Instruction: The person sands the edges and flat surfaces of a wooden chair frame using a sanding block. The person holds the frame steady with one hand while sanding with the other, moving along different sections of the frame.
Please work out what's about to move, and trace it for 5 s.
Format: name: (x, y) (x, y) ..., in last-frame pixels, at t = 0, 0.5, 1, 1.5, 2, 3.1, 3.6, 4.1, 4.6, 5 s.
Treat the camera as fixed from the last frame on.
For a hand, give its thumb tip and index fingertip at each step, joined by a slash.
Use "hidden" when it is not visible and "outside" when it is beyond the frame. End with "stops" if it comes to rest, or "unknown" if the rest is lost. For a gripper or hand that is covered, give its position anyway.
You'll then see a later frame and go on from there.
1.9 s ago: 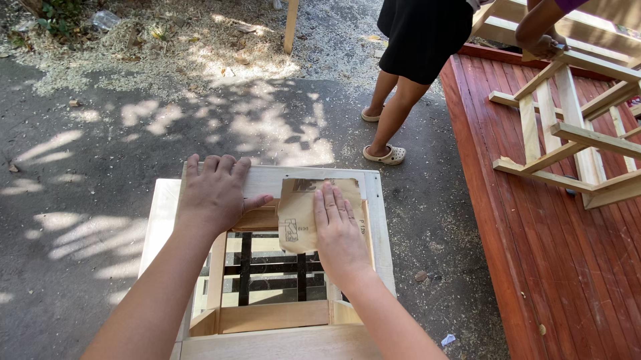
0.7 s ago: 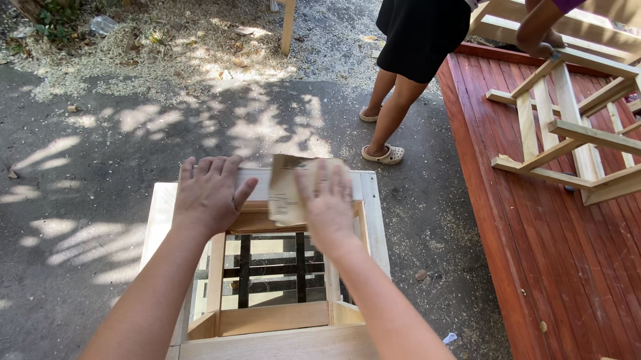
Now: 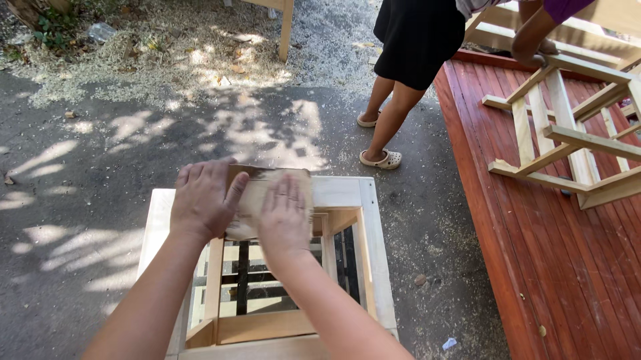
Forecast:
tan sandpaper sheet with dark grit side: (266, 201) (262, 200) (346, 156) (242, 170) (270, 190) (262, 194) (262, 198) (289, 192) (196, 183) (296, 179)
left hand: (243, 173)/(229, 156) (238, 170)/(222, 151) (284, 171)/(274, 154) (240, 154)/(242, 144) (315, 199)/(311, 172) (280, 217)/(299, 188) (285, 225)/(308, 187) (316, 209)/(330, 174) (242, 171)/(239, 152) (329, 188)/(331, 161)
right hand: (285, 212)/(285, 174) (274, 211)/(276, 174) (351, 184)/(343, 164) (353, 186)/(358, 160) (346, 191)/(363, 170) (351, 188)/(363, 171) (353, 186)/(363, 170) (350, 196)/(361, 167) (353, 215)/(359, 169) (350, 214)/(354, 171)

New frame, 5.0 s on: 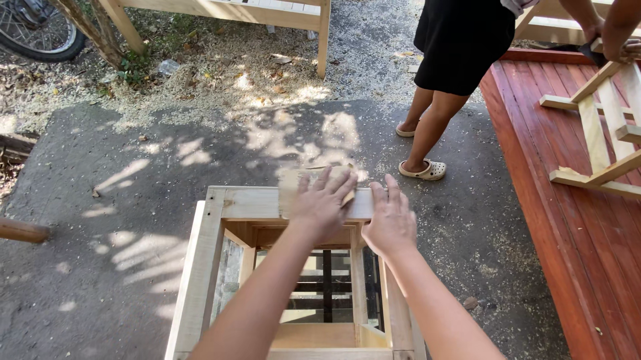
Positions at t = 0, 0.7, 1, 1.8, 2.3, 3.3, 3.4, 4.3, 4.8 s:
tan sandpaper sheet with dark grit side: (317, 190) (247, 195) (289, 191) (222, 197) (233, 196) (322, 180) (268, 178) (290, 187) (231, 192)
left hand: (348, 198)/(351, 172) (283, 190)/(282, 168) (325, 194)/(321, 170) (257, 192)/(251, 169) (268, 184)/(270, 162) (353, 180)/(352, 157) (300, 170)/(298, 147) (324, 192)/(322, 170) (272, 188)/(267, 161)
right hand: (372, 225)/(375, 182) (361, 216)/(353, 182) (360, 218)/(352, 182) (359, 219)/(353, 183) (362, 220)/(361, 178) (365, 219)/(362, 182) (366, 219)/(360, 182) (370, 220)/(366, 168) (370, 221)/(367, 167)

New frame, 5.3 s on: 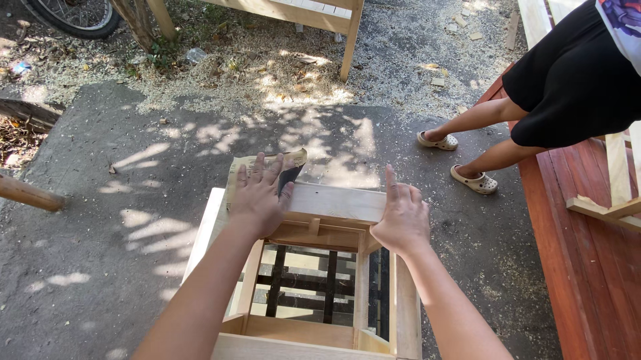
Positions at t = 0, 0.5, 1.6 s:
tan sandpaper sheet with dark grit side: (263, 180) (245, 179) (327, 198)
left hand: (296, 182)/(291, 155) (280, 173)/(280, 151) (332, 231)/(346, 213)
right hand: (381, 225)/(392, 164) (379, 225)/(391, 164) (344, 225)/(329, 181)

